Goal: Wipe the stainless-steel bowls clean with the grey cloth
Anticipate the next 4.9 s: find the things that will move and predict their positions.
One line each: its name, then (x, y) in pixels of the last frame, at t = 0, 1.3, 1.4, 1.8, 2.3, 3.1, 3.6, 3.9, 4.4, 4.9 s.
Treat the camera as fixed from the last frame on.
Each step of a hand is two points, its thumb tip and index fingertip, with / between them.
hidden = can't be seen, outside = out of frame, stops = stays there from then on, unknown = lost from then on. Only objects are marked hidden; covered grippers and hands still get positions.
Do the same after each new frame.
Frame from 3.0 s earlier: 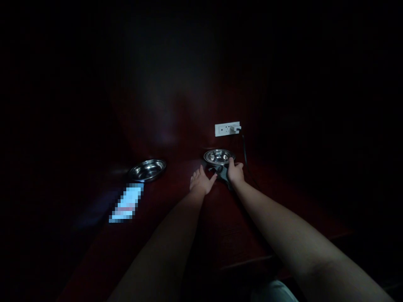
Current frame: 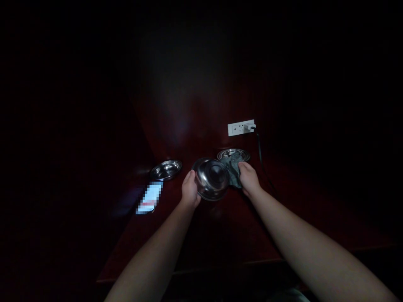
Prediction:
stainless-steel bowl: (211, 179) (209, 184) (209, 184) (207, 179) (213, 173) (214, 174) (215, 176) (218, 178) (223, 179) (225, 180)
grey cloth: (234, 170) (213, 171) (213, 172) (223, 167) (236, 171) (235, 166) (248, 153) (215, 168) (210, 175) (213, 184)
left hand: (195, 171)/(199, 169) (194, 176)/(200, 174) (194, 176)/(200, 174) (199, 168)/(201, 170) (223, 193)/(222, 192) (205, 179)/(204, 173) (202, 178)/(206, 175) (208, 178)/(209, 173) (202, 172)/(218, 173) unknown
right hand: (239, 162)/(234, 165) (214, 180)/(214, 167) (213, 183)/(212, 168) (221, 171)/(220, 164) (237, 158)/(230, 163) (229, 166)/(227, 168) (249, 154)/(243, 154) (221, 172)/(217, 175) (210, 186)/(207, 189) (218, 193)/(219, 199)

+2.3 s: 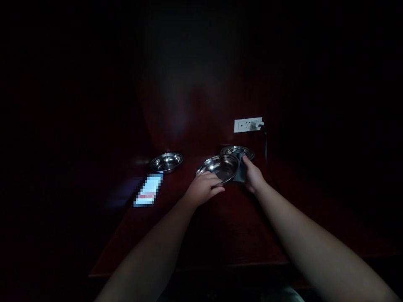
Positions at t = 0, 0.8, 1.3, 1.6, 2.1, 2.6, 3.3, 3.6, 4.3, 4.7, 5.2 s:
stainless-steel bowl: (217, 169) (217, 171) (218, 172) (221, 175) (227, 176) stops
grey cloth: (241, 169) (240, 163) (255, 151) (219, 164) (214, 171) (216, 181) (224, 166) (225, 166) (226, 178) (218, 183) (217, 175)
left hand: (227, 191)/(225, 190) (208, 174)/(206, 169) (205, 173)/(208, 171) (210, 174)/(211, 169) (205, 167)/(221, 169) unknown
right hand: (243, 155)/(235, 160) (234, 163)/(230, 165) (257, 152)/(250, 152) (226, 168)/(220, 171) (214, 182)/(209, 186) (222, 190)/(222, 197) (218, 182)/(215, 169) (224, 178)/(223, 171) (228, 186)/(232, 188) (220, 191)/(220, 193) (219, 186)/(216, 189)

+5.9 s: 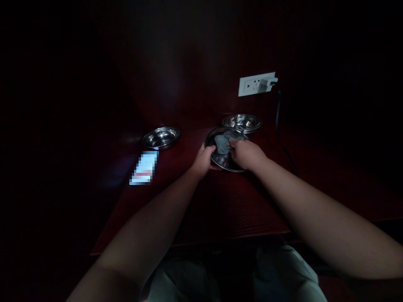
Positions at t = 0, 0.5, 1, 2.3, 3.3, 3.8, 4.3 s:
grey cloth: (225, 142) (226, 143) (221, 143) (219, 152) stops
left hand: (215, 146)/(215, 140) (215, 146)/(215, 140) (216, 146)/(215, 141) (214, 140)/(214, 138) (207, 139)/(213, 139) stops
right hand: (231, 151)/(227, 145) (232, 151)/(229, 147) (225, 156)/(221, 147) (222, 161)/(226, 162) (218, 158)/(222, 165) (216, 165)/(222, 164) (217, 164)/(220, 162)

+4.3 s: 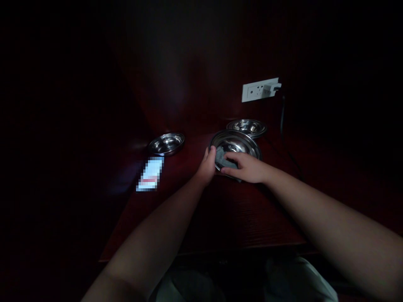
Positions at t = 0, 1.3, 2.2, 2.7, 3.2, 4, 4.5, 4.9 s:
left hand: (212, 145)/(218, 146) (213, 145)/(216, 145) (217, 147)/(219, 146) (225, 151)/(220, 146) unknown
right hand: (222, 171)/(225, 169) (230, 174)/(227, 173) (233, 170)/(225, 170) (234, 169)/(227, 170) (234, 170)/(229, 172) (235, 171)/(231, 175) stops

